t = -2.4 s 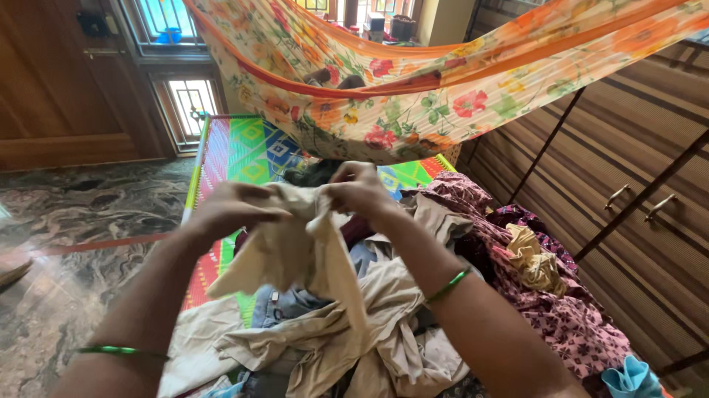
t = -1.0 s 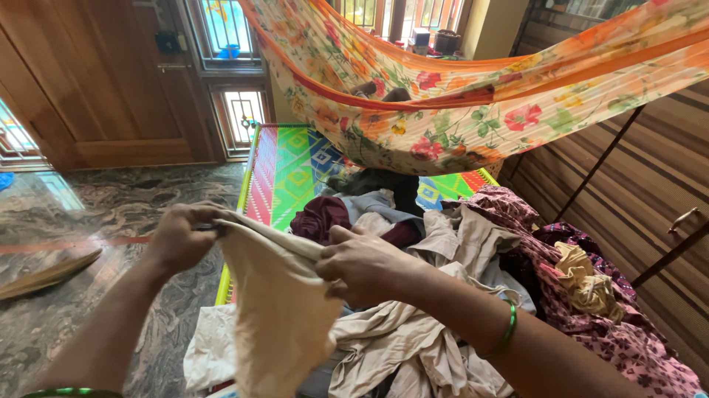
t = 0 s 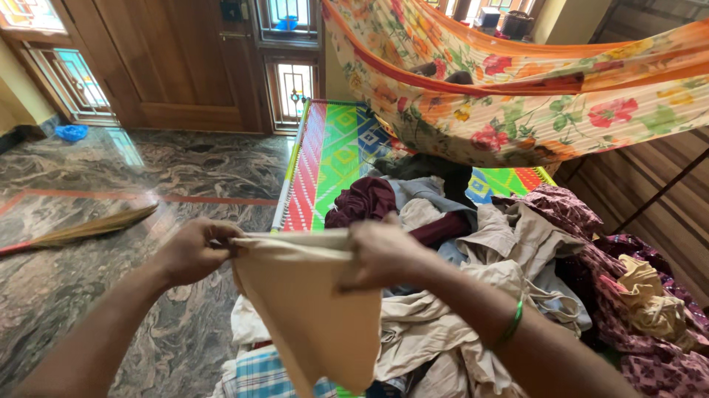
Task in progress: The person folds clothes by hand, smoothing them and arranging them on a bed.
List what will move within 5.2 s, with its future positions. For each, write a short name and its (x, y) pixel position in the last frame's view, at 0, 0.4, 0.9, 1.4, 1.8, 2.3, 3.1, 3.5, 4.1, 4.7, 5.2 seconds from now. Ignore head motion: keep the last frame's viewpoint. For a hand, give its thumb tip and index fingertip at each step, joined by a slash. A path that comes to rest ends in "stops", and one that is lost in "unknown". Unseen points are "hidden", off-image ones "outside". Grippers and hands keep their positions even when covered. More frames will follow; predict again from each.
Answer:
cream cotton garment: (312, 304) (296, 263) (308, 343) (308, 321) (313, 277) (273, 296) (317, 311) stops
cream sleeveless undershirt: (443, 315) (443, 315) (443, 315) (443, 315) (443, 315) (443, 315) (454, 303) (453, 276) (483, 309) (441, 296) (418, 307)
left hand: (233, 252)/(248, 247) (229, 282)/(240, 267) outside/(276, 396) (268, 362)/(255, 342) (263, 377)/(247, 355) (263, 367)/(244, 347) (292, 370)/(276, 336) (448, 273)/(442, 226) (436, 257)/(439, 228) (414, 207)/(403, 226) (388, 219)/(379, 234)
right hand: (340, 295)/(361, 264) (366, 276)/(365, 254) (361, 387)/(355, 369) (322, 385)/(304, 349) (343, 294)/(335, 302) (284, 347)/(275, 320) (404, 310)/(401, 296) (468, 216)/(454, 228) (468, 206)/(439, 227) (418, 237)/(423, 235) (404, 246)/(415, 244)

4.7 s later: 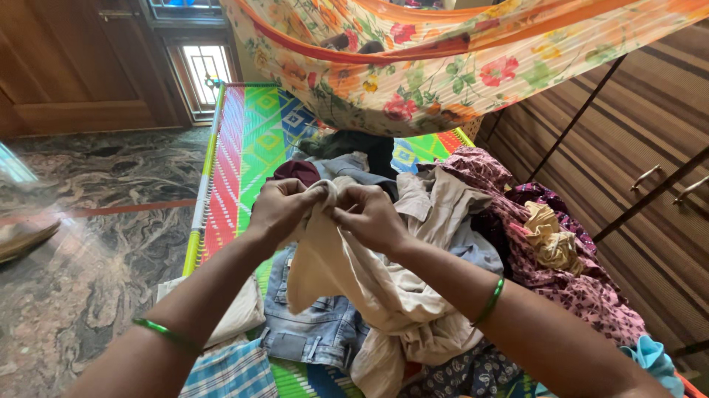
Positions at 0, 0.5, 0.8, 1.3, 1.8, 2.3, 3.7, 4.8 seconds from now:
cream sleeveless undershirt: (352, 265) (335, 280) (332, 281) (334, 283) (360, 239) (350, 259) (342, 243) (395, 277)
left hand: (318, 183)/(312, 203) (296, 199)/(292, 215) (290, 193)/(288, 203) (285, 195)/(287, 208) (203, 213)/(209, 209) (325, 215)/(327, 201) (252, 202)/(268, 205) (382, 339)/(380, 318)
right hand: (325, 212)/(332, 210) (313, 224)/(326, 219) (323, 214)/(331, 209) (300, 202)/(295, 218) (361, 133)/(350, 148) (346, 151)/(343, 161) (418, 174)/(425, 183) (389, 287)/(389, 281)

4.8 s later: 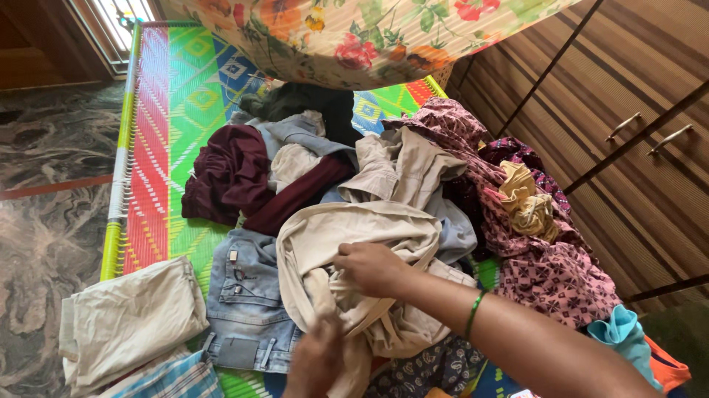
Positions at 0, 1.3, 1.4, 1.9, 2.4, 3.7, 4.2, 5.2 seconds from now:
cream sleeveless undershirt: (354, 260) (373, 277) (373, 278) (381, 279) (377, 278) (350, 275) (301, 230) (247, 184)
left hand: (341, 334)/(338, 310) (382, 345)/(373, 339) (379, 340)/(372, 334) (309, 306)/(306, 302) (341, 307)/(342, 293) (452, 358)/(448, 317) (213, 205)/(206, 200) (122, 150)/(105, 134)
right hand: (346, 278)/(346, 270) (386, 271)/(373, 270) (380, 274)/(365, 265) (424, 232)/(423, 229) (390, 252)/(388, 241) (402, 233)/(394, 214) (402, 188)/(392, 174) (370, 32)/(363, 33)

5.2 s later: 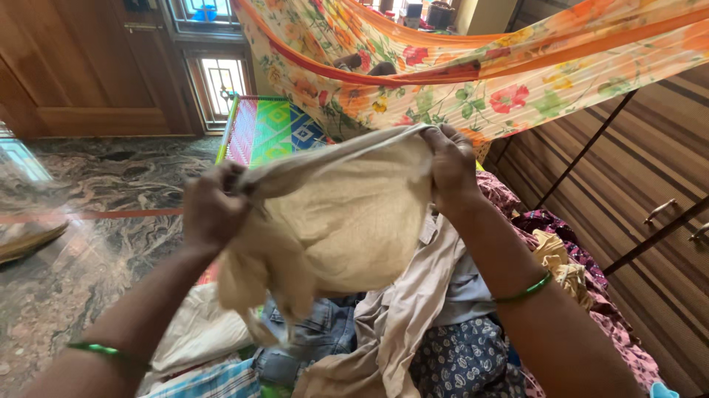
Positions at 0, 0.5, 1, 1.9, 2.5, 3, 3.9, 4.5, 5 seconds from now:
cream sleeveless undershirt: (332, 216) (325, 243) (322, 247) (298, 156) (309, 229) (317, 225) (291, 143) (335, 164) (374, 267)
left hand: (261, 186)/(251, 175) (263, 192)/(259, 171) (262, 167)/(270, 159) (55, 57)/(39, 32) (135, 162)/(139, 169) (139, 156)/(128, 175) (55, 167)/(58, 145) (102, 165)/(87, 151) (267, 194)/(249, 183)
right hand: (426, 125)/(421, 126) (390, 147)/(389, 152) (352, 199)/(361, 186) (550, 49)/(526, 35) (455, 153)/(465, 148) (448, 189)/(449, 165) (495, 43)/(501, 39) (600, 50)/(598, 38) (474, 196)/(480, 182)

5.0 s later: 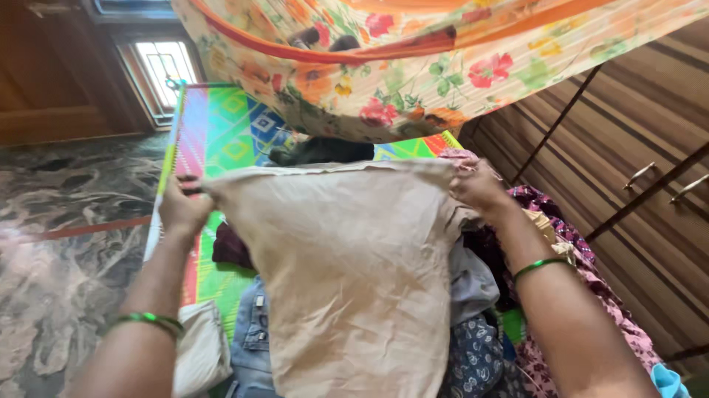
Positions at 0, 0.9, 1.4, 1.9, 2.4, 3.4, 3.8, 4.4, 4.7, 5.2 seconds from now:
cream sleeveless undershirt: (349, 271) (361, 293) (368, 228) (374, 221) (338, 231) (373, 278) (380, 315) (408, 304) (356, 327) (401, 254)
left hand: (215, 197)/(191, 186) (275, 359)/(272, 342) (175, 210)/(183, 194) (48, 161)/(38, 148) (176, 279)/(181, 269) (9, 236)/(28, 217) (215, 207)/(221, 199) (384, 225)/(378, 206) (314, 230)/(316, 219) (290, 201)/(282, 190)
right hand: (455, 182)/(460, 165) (437, 313)/(432, 308) (509, 192)/(512, 165) (652, 146)/(633, 93) (581, 202)/(564, 178) (683, 181)/(670, 173) (533, 189)/(509, 184) (419, 262)/(410, 214) (450, 286)/(448, 268) (469, 167)/(468, 143)

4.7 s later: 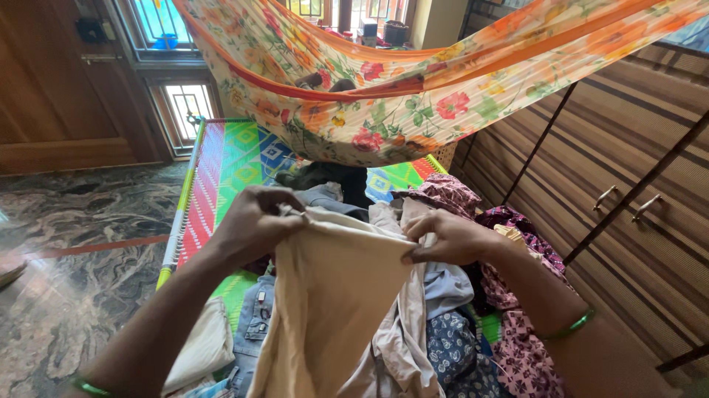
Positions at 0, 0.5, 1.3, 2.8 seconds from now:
cream sleeveless undershirt: (332, 293) (367, 240) (409, 308) (216, 350)
left hand: (301, 218)/(303, 212) (286, 201)/(280, 194) (392, 370)/(398, 357) (169, 258)/(184, 283)
right hand: (405, 265)/(406, 255) (414, 177)/(414, 160) (484, 315)/(476, 314) (249, 313)/(217, 326)

